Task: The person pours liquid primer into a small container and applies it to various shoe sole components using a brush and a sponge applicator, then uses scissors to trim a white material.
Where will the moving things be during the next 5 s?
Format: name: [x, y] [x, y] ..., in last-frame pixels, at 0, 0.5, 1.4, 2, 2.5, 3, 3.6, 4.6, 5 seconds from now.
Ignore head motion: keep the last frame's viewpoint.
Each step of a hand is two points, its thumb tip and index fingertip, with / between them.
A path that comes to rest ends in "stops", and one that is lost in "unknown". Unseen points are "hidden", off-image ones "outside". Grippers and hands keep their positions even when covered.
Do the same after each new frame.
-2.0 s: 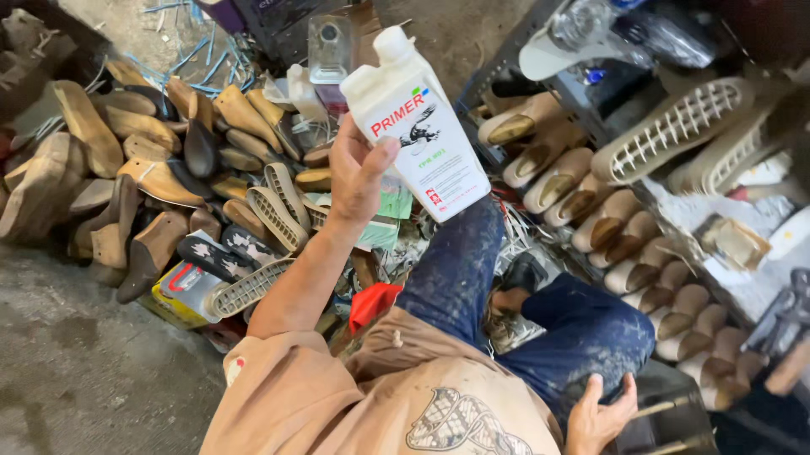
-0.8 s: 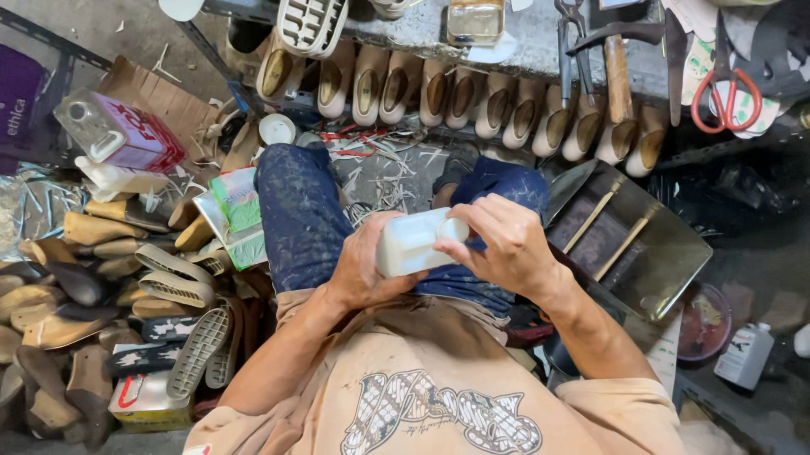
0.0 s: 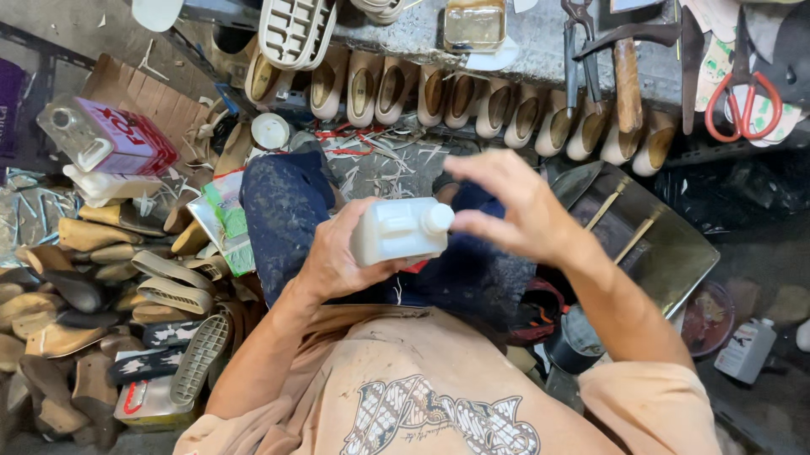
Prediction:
white plastic primer bottle: [396, 233] [378, 212] [407, 219] [406, 217] [406, 217] [406, 217] [406, 217] [406, 217] [410, 227]
white bottle cap: [438, 219] [412, 195] [437, 220] [431, 221] [425, 223] [425, 223] [425, 223] [425, 223] [432, 233]
thin wooden stick: hidden hidden hidden [478, 237] [434, 303] [437, 291] [432, 288] [572, 99] hidden
left hand: [405, 275]/[382, 211] [387, 254]/[358, 196] [411, 257]/[395, 204] [240, 173]/[328, 112] [259, 211]/[346, 131] [256, 188]/[348, 132] [262, 182]/[348, 137] [357, 251]/[350, 184] [408, 261]/[390, 211]
right hand: [450, 228]/[447, 171] [457, 66]/outside unknown

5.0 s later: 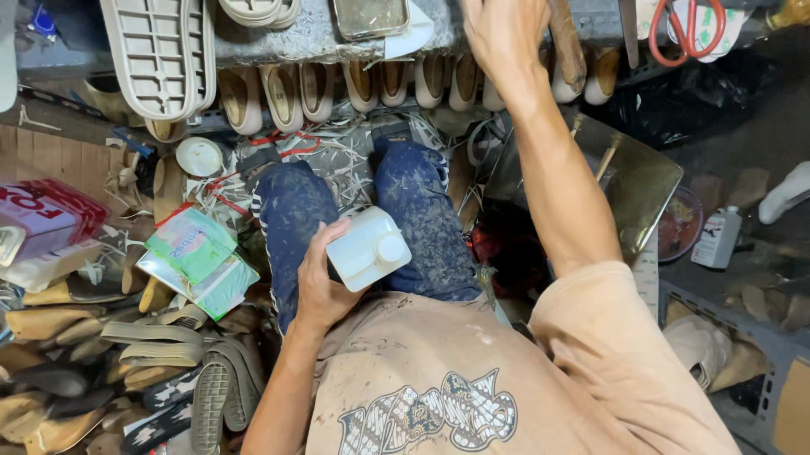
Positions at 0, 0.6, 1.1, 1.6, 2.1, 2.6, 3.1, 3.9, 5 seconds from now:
white plastic primer bottle: [366, 249] [391, 281] [374, 283] [345, 191] [315, 181] [312, 181] [305, 114] [310, 58] [316, 42]
white bottle cap: [391, 249] [432, 279] [415, 275] [444, 109] [433, 115] [424, 121] [416, 125] hidden hidden
left hand: [375, 279]/[341, 234] [389, 304]/[365, 254] [374, 306]/[353, 259] [354, 231]/[312, 185] [333, 221]/[282, 182] [334, 220]/[279, 178] [326, 161]/[265, 120] [314, 117]/[257, 62] [297, 105]/[254, 46]

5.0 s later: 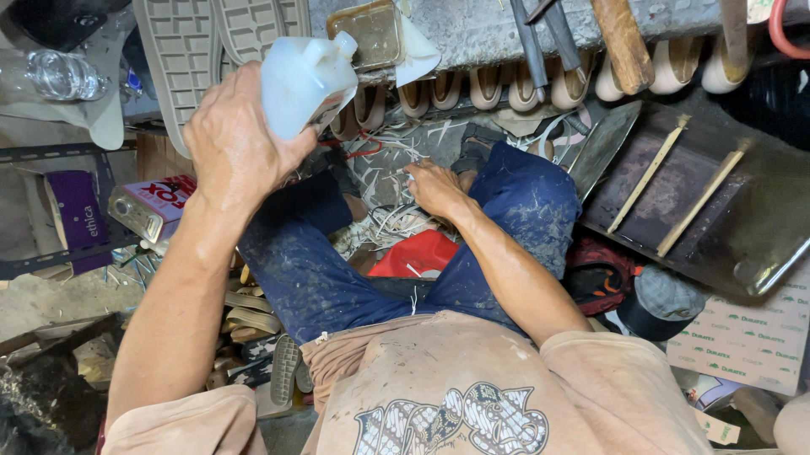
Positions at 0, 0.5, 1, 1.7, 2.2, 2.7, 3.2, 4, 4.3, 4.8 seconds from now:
white plastic primer bottle: [308, 86] [310, 84] [313, 81] [301, 70] [296, 72] [297, 73] [288, 70] [382, 283] [406, 324] [378, 356]
white bottle cap: hidden hidden hidden hidden hidden hidden [409, 180] [424, 289] [440, 330] [431, 356]
left hand: [307, 140]/[262, 93] [308, 140]/[264, 87] [308, 135]/[264, 88] [295, 127]/[246, 77] [292, 127]/[240, 69] [292, 127]/[241, 73] [304, 129]/[240, 73] [385, 314]/[362, 275] [399, 352]/[381, 317] [365, 405]/[350, 351]
right hand: [413, 187]/[406, 174] [413, 188]/[405, 175] [413, 188]/[405, 175] [413, 190]/[404, 175] [411, 189]/[403, 176] [410, 190]/[402, 177] [402, 191]/[404, 176] [415, 308]/[424, 283] [439, 347]/[437, 324] [434, 387]/[432, 347]

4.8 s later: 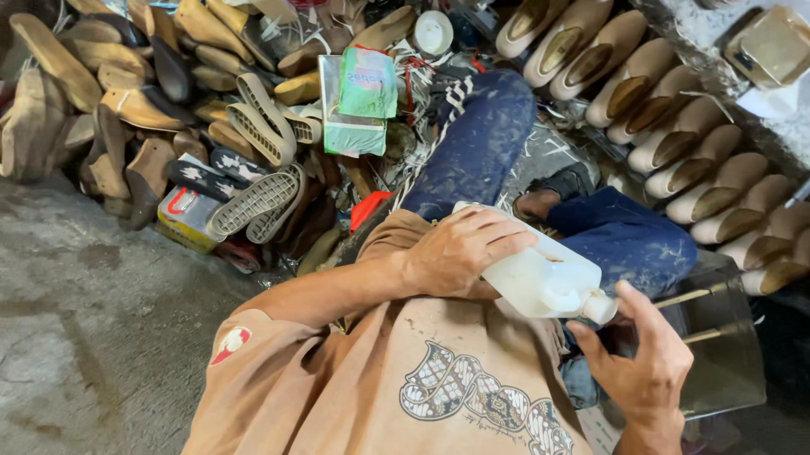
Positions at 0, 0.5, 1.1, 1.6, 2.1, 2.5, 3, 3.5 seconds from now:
white plastic primer bottle: [538, 272] [387, 100] outside outside outside stops
white bottle cap: [600, 307] [406, 78] outside outside outside outside outside hidden
left hand: [516, 301]/[534, 249] [395, 140]/[355, 92] outside [327, 1]/outside [378, 21]/[382, 17] outside outside [420, 124]/[427, 107]
right hand: [576, 331]/[614, 301] [531, 227]/[550, 198] [450, 204]/[457, 169] [444, 210]/[446, 184] [445, 230]/[441, 203] [445, 232]/[439, 202] [448, 195]/[449, 165] [441, 185]/[449, 147]

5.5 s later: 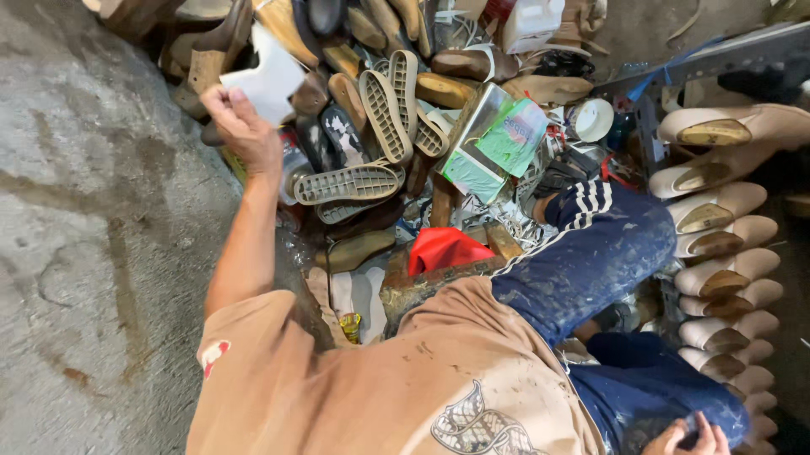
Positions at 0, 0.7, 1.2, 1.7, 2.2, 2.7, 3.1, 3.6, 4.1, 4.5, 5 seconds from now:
large white sheet of material: [268, 78] outside [636, 389] [634, 358] [630, 348] [622, 356] [616, 347] [621, 363] [643, 335] [629, 333] [662, 367]
black-handled scissors: hidden hidden hidden hidden hidden hidden hidden hidden [564, 451] [573, 445] [588, 426]
red and black bag: hidden hidden [525, 415] [525, 415] [525, 415] [534, 425] [534, 421] [549, 434] [549, 434] [549, 434] hidden
left hand: [239, 103]/[236, 102] [637, 394]/[648, 367] [618, 358]/[614, 345] [631, 322]/[628, 310] [632, 340]/[634, 325] [621, 365]/[620, 348] [612, 349]/[610, 348] [621, 362]/[617, 357] [614, 312]/[615, 303] [579, 292]/[580, 283] [614, 356]/[619, 333]
right hand: [687, 429]/[700, 421] outside outside unknown

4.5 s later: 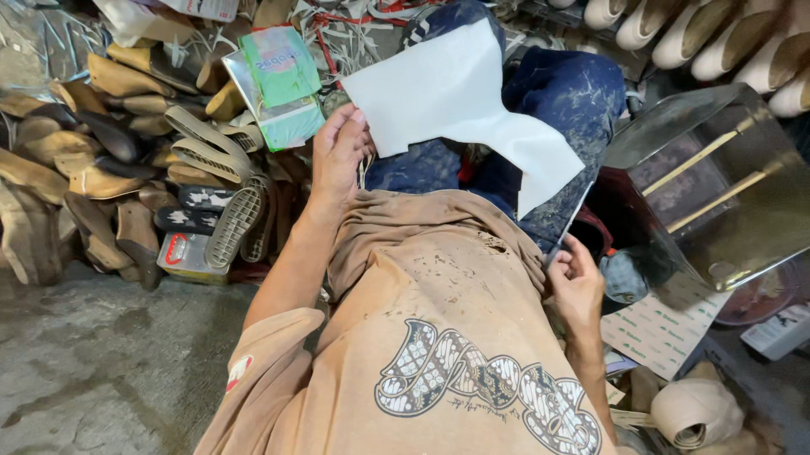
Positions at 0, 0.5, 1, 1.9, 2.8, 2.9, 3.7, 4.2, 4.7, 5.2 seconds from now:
large white sheet of material: [456, 101] [454, 105] [447, 101] [488, 117] [460, 102] [459, 102] [455, 101] [471, 92] [480, 83] [475, 64]
black-handled scissors: [567, 234] [475, 219] [514, 254] [528, 249] [445, 195] [445, 195] [437, 192] [438, 188] [430, 183] [653, 255]
small white piece of material: hidden hidden hidden hidden hidden hidden hidden [393, 159] [394, 168] [382, 102]
left hand: [360, 126]/[367, 116] [403, 146]/[393, 122] [377, 133]/[361, 109] [459, 155]/[483, 142] [419, 162]/[409, 141] [417, 161]/[408, 141] [408, 157]/[396, 136] [407, 163]/[394, 136] [401, 166]/[393, 149] [413, 118]/[394, 79]
right hand: [551, 267]/[569, 244] [478, 256]/[468, 229] [511, 274]/[505, 241] [541, 294]/[514, 259] [444, 224]/[433, 200] [443, 224]/[433, 198] [437, 221]/[426, 199] [437, 222]/[432, 199] [427, 219]/[424, 192] [617, 283]/[640, 282]

